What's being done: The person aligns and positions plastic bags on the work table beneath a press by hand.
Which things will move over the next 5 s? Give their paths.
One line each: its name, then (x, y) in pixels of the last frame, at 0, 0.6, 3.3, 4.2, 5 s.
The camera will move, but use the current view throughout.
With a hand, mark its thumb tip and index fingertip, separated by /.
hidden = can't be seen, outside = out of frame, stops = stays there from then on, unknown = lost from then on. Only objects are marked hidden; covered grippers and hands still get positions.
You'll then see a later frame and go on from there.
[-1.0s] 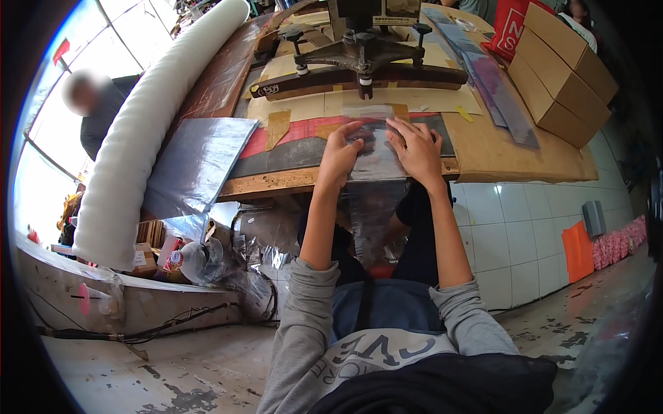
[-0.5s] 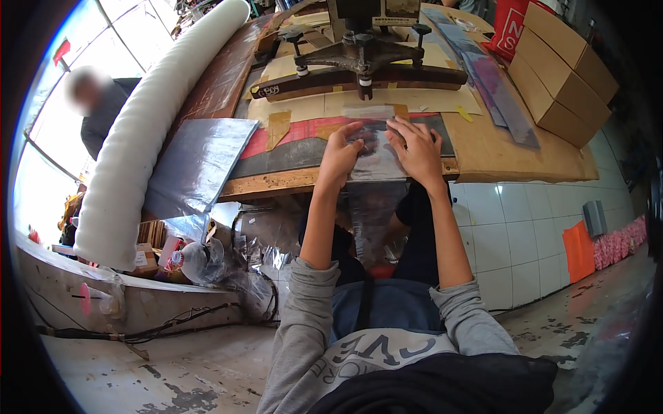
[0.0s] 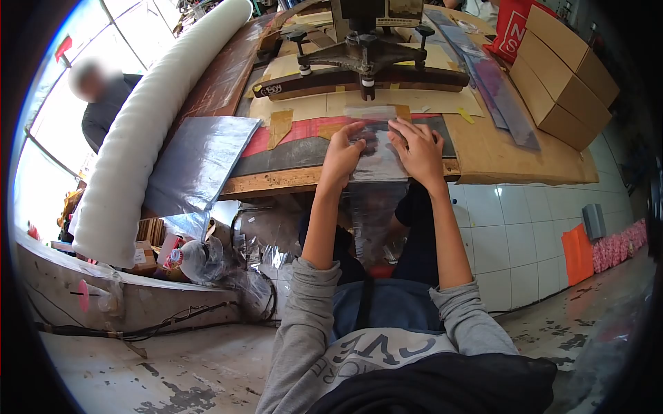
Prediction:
left hand: (365, 142)/(365, 124) (365, 143)/(365, 124) (366, 149)/(375, 136) stops

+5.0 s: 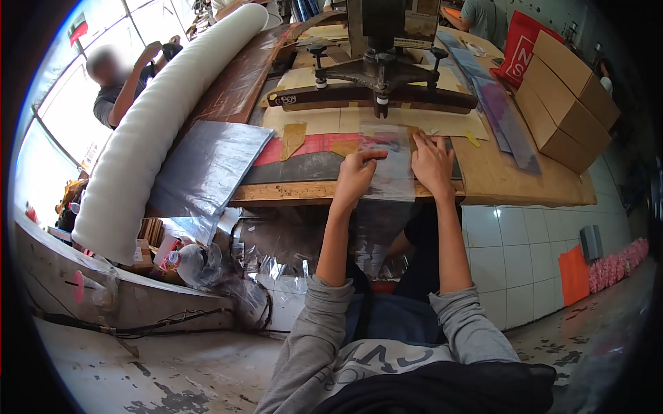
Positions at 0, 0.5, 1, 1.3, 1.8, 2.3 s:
clear plastic bag: (386, 193) (388, 189) (383, 192) (389, 218) (394, 240) (406, 272)
left hand: (374, 162)/(382, 153) (373, 161)/(380, 150) (363, 167)/(372, 157) (371, 227)/(381, 210) (376, 257)/(386, 258) (367, 304)/(379, 311)
right hand: (417, 151)/(419, 134) (418, 151)/(417, 137) (418, 151)/(418, 136) (421, 148)/(420, 135) (415, 159)/(418, 152) (435, 215)/(436, 209)

